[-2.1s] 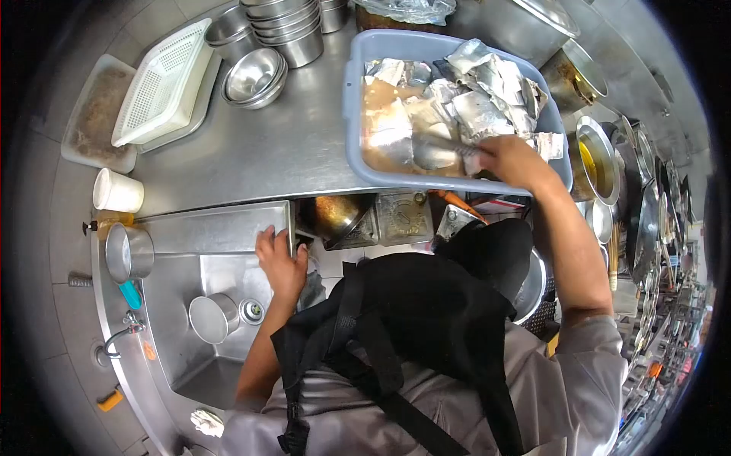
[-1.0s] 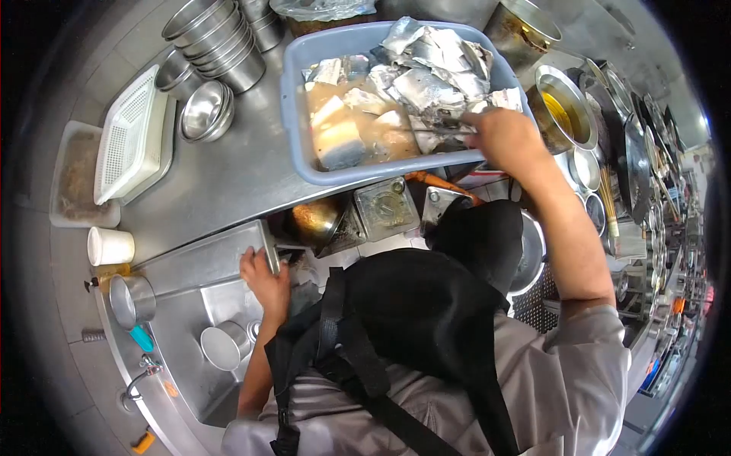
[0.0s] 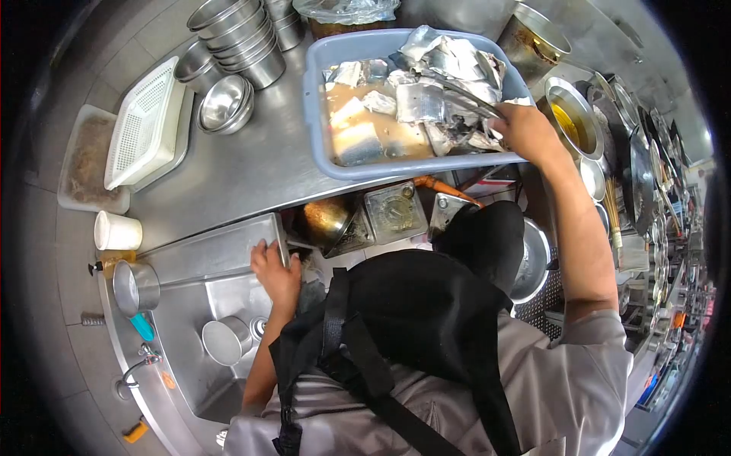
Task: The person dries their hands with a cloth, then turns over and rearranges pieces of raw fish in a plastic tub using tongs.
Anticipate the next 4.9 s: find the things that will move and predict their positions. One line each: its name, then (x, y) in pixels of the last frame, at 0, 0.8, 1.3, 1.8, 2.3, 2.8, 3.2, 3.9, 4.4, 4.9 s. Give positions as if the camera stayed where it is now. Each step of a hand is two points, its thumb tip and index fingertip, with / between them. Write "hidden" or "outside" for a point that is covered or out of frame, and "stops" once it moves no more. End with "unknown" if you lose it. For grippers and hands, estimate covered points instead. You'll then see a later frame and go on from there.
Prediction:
metal tongs: (466, 98) (469, 110) (442, 134) (536, 136) (530, 136) (543, 117) (553, 123) (549, 121) (529, 100) (549, 115)
square silver fish slice: (419, 103) (407, 123) (395, 134) stops
right hand: (491, 121)/(497, 113) (501, 129)/(507, 126) (468, 144)/(473, 142) (561, 154)/(561, 136) (556, 166)/(560, 148) (560, 142)/(569, 139) (569, 143)/(581, 145) (569, 136)/(579, 135) (555, 116)/(564, 110) (571, 135)/(576, 125)

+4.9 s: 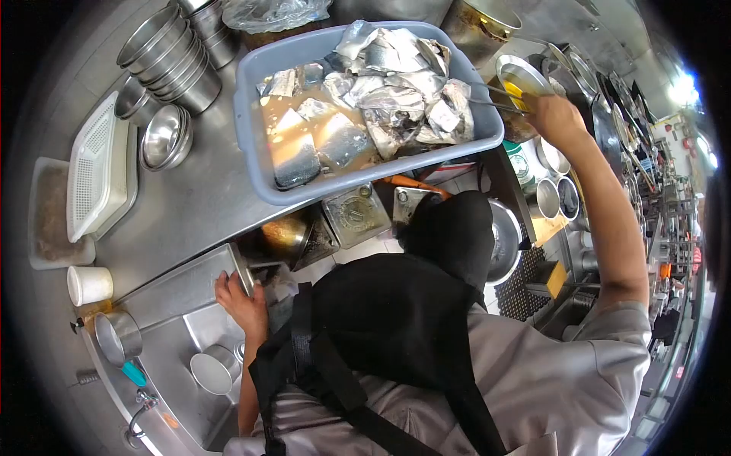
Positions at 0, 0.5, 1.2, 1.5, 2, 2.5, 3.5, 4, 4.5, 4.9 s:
metal tongs: (503, 98) (476, 83) (510, 90) (494, 83) (519, 67) (343, 38) (295, 96) (300, 129) (456, 107) (442, 97)
pale rectangular fish slice: (456, 95) (458, 95) (464, 101) (465, 101) (464, 86) (278, 86) (275, 117) stops
right hand: (529, 118)/(533, 106) (502, 84)/(507, 86) (536, 101)/(540, 91) (518, 80)/(522, 71) (572, 81)/(575, 71) (405, 27)/(408, 24) (317, 106)/(331, 101) (329, 141)/(323, 124) (482, 133)/(481, 109) (472, 127)/(472, 107)

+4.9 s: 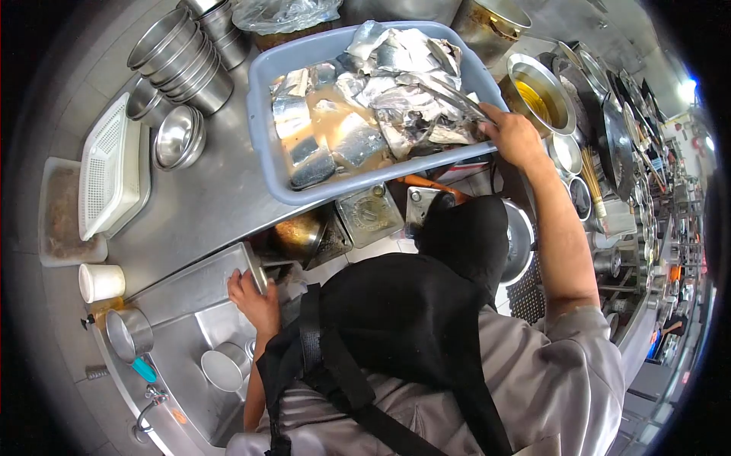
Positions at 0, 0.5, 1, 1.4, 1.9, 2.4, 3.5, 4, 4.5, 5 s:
metal tongs: (455, 97) (441, 100) (441, 77) (421, 72) (457, 66) (460, 45) (390, 106) (372, 111) (368, 116) (376, 111)
shiny silver fish slice: hidden hidden hidden (443, 55) (443, 55) (426, 29) (333, 118) (328, 114) stops
right hand: (485, 127)/(484, 107) (480, 130)/(474, 104) (471, 107)/(468, 84) (451, 94)/(450, 76) (481, 81)/(474, 58) (490, 68)/(491, 53) (427, 121)/(427, 110) (405, 121)/(409, 114) (395, 130)/(395, 116) (402, 129)/(398, 110)

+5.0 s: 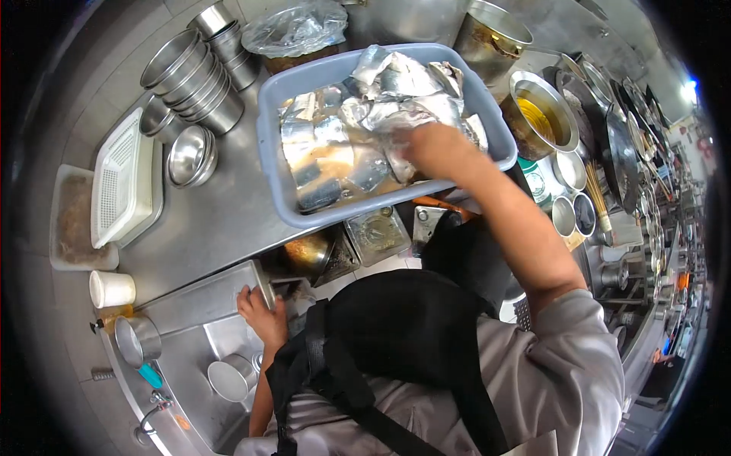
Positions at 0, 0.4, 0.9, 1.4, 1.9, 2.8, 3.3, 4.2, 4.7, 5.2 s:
metal tongs: (379, 138) (465, 93) (424, 83) (370, 122) (342, 63) (360, 58) (363, 93) (375, 114) (368, 109) (360, 102)
dark silver fish piece: (408, 75) (408, 75) (383, 63) (331, 112) (300, 52) (321, 49) (317, 90) (328, 111) (323, 114) (323, 114)
right hand: (404, 155)/(400, 136) (490, 119)/(493, 107) (457, 106)/(453, 96) (397, 139)/(399, 136) (378, 87)/(376, 91) (395, 78)/(395, 76) (394, 110)/(395, 114) (402, 125)/(412, 121) (399, 117)/(405, 114) (386, 118)/(394, 111)

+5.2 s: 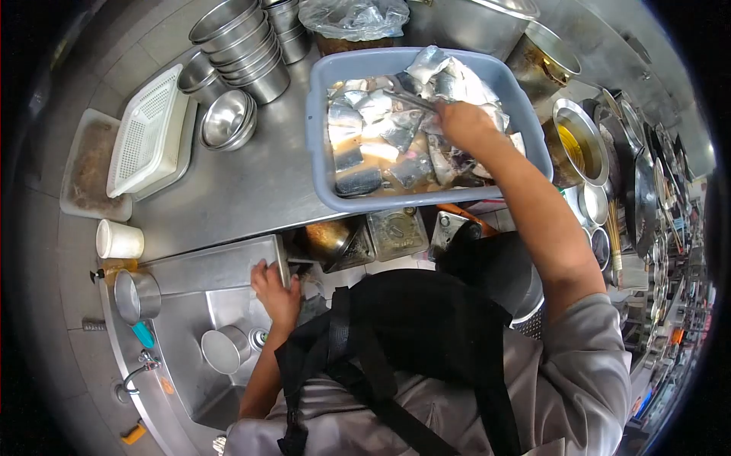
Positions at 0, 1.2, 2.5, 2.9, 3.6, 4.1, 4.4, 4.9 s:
metal tongs: (413, 98) (456, 79) (406, 119) (400, 141) (388, 151) (450, 122) (487, 114) (485, 116)
broad silver-white fish slice: (426, 65) (424, 62) (363, 137) (361, 134) (353, 142) stops
right hand: (437, 119)/(445, 114) (473, 102)/(482, 104) (447, 140)/(449, 128) (433, 157)/(436, 149) (421, 168)/(422, 156) (471, 136)/(471, 115) (507, 143)/(512, 124) (501, 140)/(506, 125)

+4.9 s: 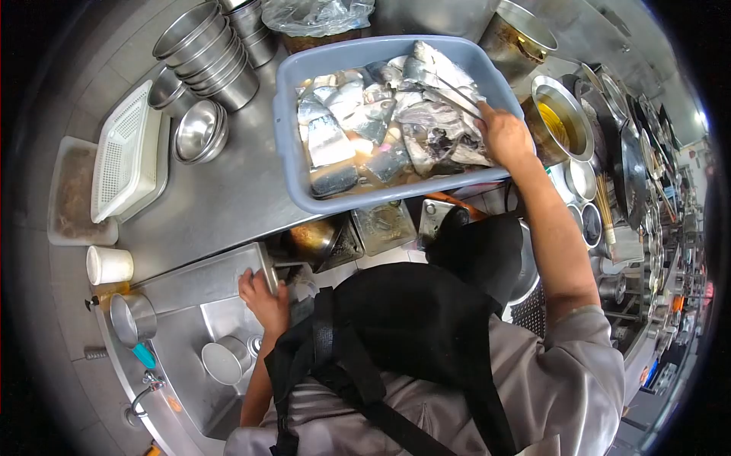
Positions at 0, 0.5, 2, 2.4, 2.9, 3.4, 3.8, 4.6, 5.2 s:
metal tongs: (459, 99) (448, 138) (454, 143) (465, 127) (415, 155) (417, 159) (407, 147) (400, 124) (354, 160)
silver fish head: (440, 70) (419, 99) (377, 148) (377, 156) (351, 165) (337, 170) (337, 170) (337, 170) (322, 171)
right hand: (478, 123)/(482, 107) (489, 164)/(492, 147) (487, 164)/(487, 172) (501, 158)/(499, 140) (459, 167)/(452, 150) (457, 166)/(454, 149) (442, 161)/(441, 141) (444, 131)/(435, 113) (411, 151)/(394, 139)

